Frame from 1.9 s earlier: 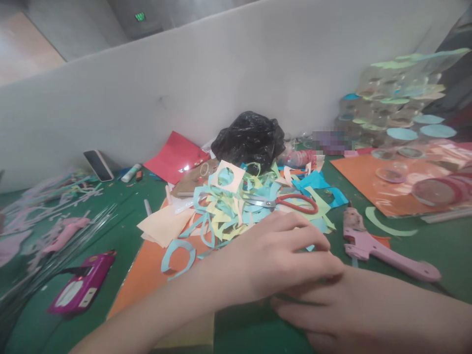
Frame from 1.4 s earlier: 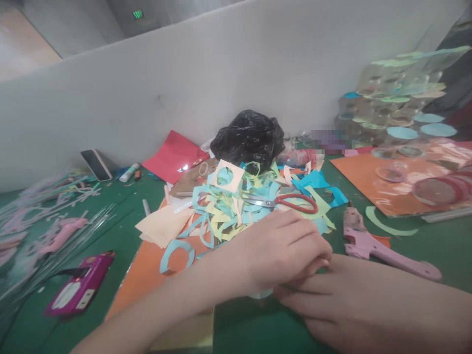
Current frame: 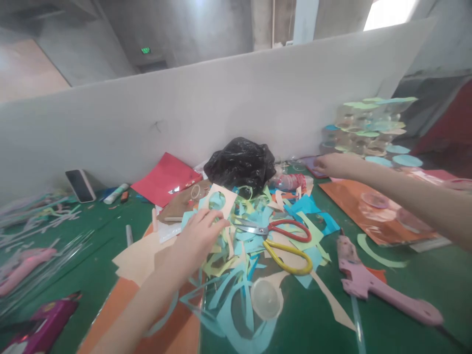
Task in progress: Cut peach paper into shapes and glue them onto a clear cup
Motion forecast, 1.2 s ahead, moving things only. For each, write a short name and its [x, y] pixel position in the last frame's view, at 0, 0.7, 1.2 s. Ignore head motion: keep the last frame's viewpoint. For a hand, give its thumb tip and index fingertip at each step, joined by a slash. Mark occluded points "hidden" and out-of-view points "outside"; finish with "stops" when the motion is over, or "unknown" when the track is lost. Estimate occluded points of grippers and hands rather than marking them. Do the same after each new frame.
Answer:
left hand: [212, 228]/[227, 226] [219, 235]/[227, 232] [205, 225]/[207, 232]
right hand: [312, 165]/[319, 166] [289, 165]/[288, 165] unknown

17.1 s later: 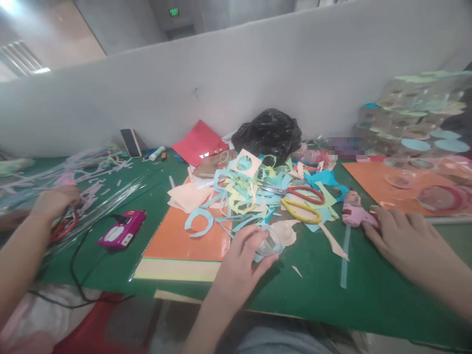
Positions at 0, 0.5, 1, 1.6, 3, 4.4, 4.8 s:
clear plastic cup: [266, 246] [290, 216] [285, 220] [285, 219] [286, 224] stops
left hand: [272, 255]/[268, 237] [297, 230]/[287, 209] [283, 226]/[281, 216] [281, 229]/[280, 218] [285, 233]/[285, 218] [285, 232]/[285, 218] [256, 220]/[254, 199]

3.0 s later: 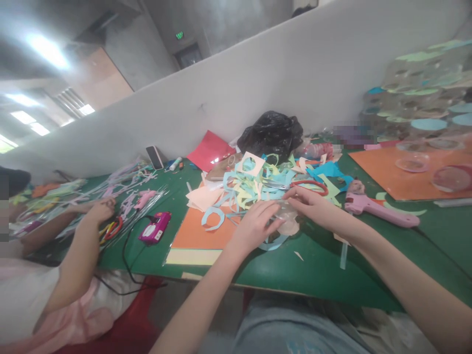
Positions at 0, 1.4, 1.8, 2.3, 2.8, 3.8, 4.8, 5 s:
pink hot glue gun: [367, 206] [367, 206] [367, 206] [367, 206] [367, 206] [421, 190] [356, 223] [357, 223]
small peach paper cutout: hidden hidden hidden [211, 195] [216, 205] [258, 235] [261, 239] [261, 239]
left hand: [285, 222]/[283, 209] [284, 221]/[284, 209] [257, 212]/[255, 194] [217, 198]/[214, 201] [210, 210]/[204, 210] [248, 240]/[250, 241] [252, 244]/[254, 247] [252, 243]/[254, 246]
right hand: [285, 201]/[284, 204] [286, 200]/[286, 203] [287, 200]/[284, 202] [289, 194]/[286, 200] [377, 216]/[387, 207] [394, 203]/[403, 223] [337, 235]/[359, 270] [337, 236]/[360, 270]

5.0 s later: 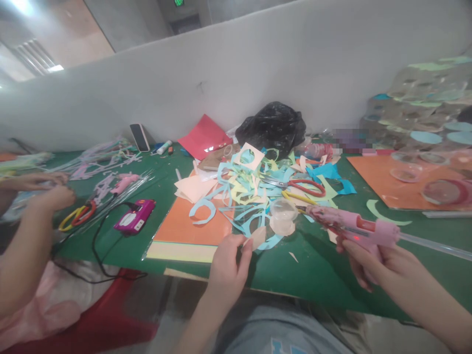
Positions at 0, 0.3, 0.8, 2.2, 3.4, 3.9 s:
pink hot glue gun: [360, 229] [361, 230] [362, 230] [360, 247] hidden [337, 207]
right hand: [340, 241]/[356, 276] [342, 242]/[358, 277] [343, 240]/[366, 280] [343, 264]/[381, 309] unknown

